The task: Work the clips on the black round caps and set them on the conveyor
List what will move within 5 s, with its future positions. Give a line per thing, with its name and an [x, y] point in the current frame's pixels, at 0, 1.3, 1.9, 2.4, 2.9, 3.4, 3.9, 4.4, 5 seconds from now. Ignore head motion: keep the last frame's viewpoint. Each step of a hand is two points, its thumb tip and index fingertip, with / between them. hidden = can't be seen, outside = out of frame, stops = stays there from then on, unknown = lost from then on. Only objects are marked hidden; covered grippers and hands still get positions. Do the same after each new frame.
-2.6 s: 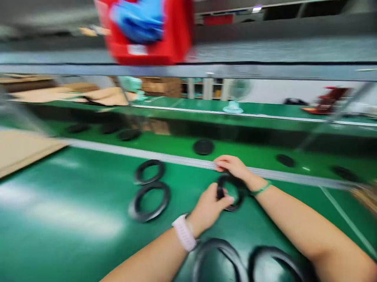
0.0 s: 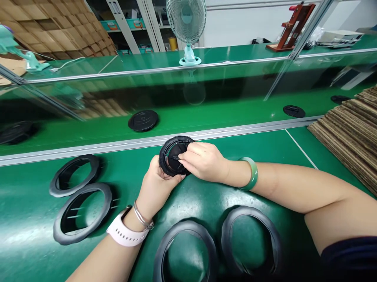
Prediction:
left hand: [187, 174]/[171, 158] [186, 174]/[170, 158] [185, 174]/[169, 157] [185, 172]/[167, 158] [186, 173]/[170, 155] [179, 164]/[173, 157] [176, 162]/[172, 158] [169, 165]/[171, 155] [166, 163]/[166, 155]
right hand: [181, 159]/[184, 161] [180, 161]/[179, 159] [183, 159]/[175, 155] [184, 154]/[176, 144] [185, 146]/[183, 141] [183, 150]/[186, 148] [178, 167]/[178, 148] [182, 170]/[179, 147] [183, 165]/[174, 150]

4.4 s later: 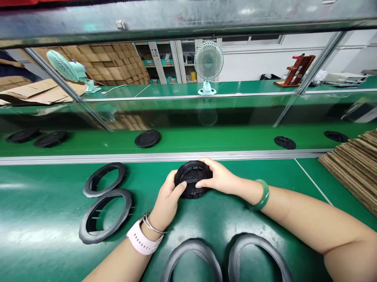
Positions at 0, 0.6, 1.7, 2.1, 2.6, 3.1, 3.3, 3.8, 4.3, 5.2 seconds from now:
black plastic cap ring: [193, 179] [191, 176] [192, 135] stops
black round cap insert: [193, 180] [191, 176] [192, 135] stops
black plastic cap ring: [105, 179] [105, 179] [105, 179] [105, 179] [105, 179] [100, 176] [161, 162] [197, 178] stops
black round cap insert: [285, 143] [285, 143] [285, 143] [285, 143] [285, 143] [285, 143] [285, 143] [268, 141] [211, 169] [202, 175]
left hand: [185, 180]/[187, 172] [182, 178]/[183, 170] [199, 191]/[199, 195] [200, 194]/[200, 195] [178, 181]/[181, 180] [85, 191]/[92, 188] [156, 172]/[159, 164] [201, 195]/[188, 184] [202, 196]/[192, 183] [201, 196]/[191, 182]
right hand: [195, 186]/[194, 165] [198, 182]/[190, 167] [193, 200]/[182, 177] [194, 201]/[183, 179] [195, 201]/[182, 178] [192, 205]/[180, 178] [193, 188]/[184, 173] [266, 141]/[267, 139] [211, 164]/[211, 164] [203, 181]/[202, 182]

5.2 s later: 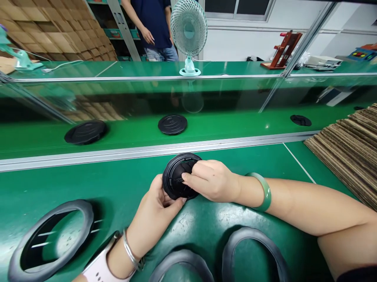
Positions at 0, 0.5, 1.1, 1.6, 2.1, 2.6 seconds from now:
black plastic cap ring: [183, 176] [183, 176] [182, 177] [183, 178] [182, 180] [220, 124]
black round cap insert: [184, 178] [183, 177] [182, 179] [183, 179] [182, 181] [220, 123]
left hand: [187, 196]/[175, 180] [187, 196]/[176, 181] [188, 194]/[175, 175] [184, 185]/[175, 172] [177, 180]/[174, 175] [192, 201]/[194, 191]
right hand: [188, 180]/[187, 180] [185, 180]/[187, 180] [188, 170]/[182, 155] [187, 163]/[191, 162] [179, 185]/[183, 165] [195, 165]/[195, 138]

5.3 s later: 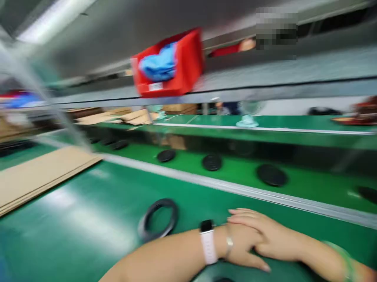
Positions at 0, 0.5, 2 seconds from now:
left hand: outside/[278, 254] [270, 262]/[261, 247] [269, 260]/[260, 245]
right hand: [254, 257]/[231, 227] [256, 247]/[233, 216] [258, 245]/[233, 215]

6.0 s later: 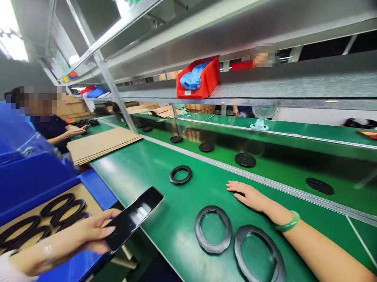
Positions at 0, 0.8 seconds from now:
smartphone: [134, 219] [144, 214]
left hand: [125, 219]/[130, 219] [145, 223]/[135, 227]

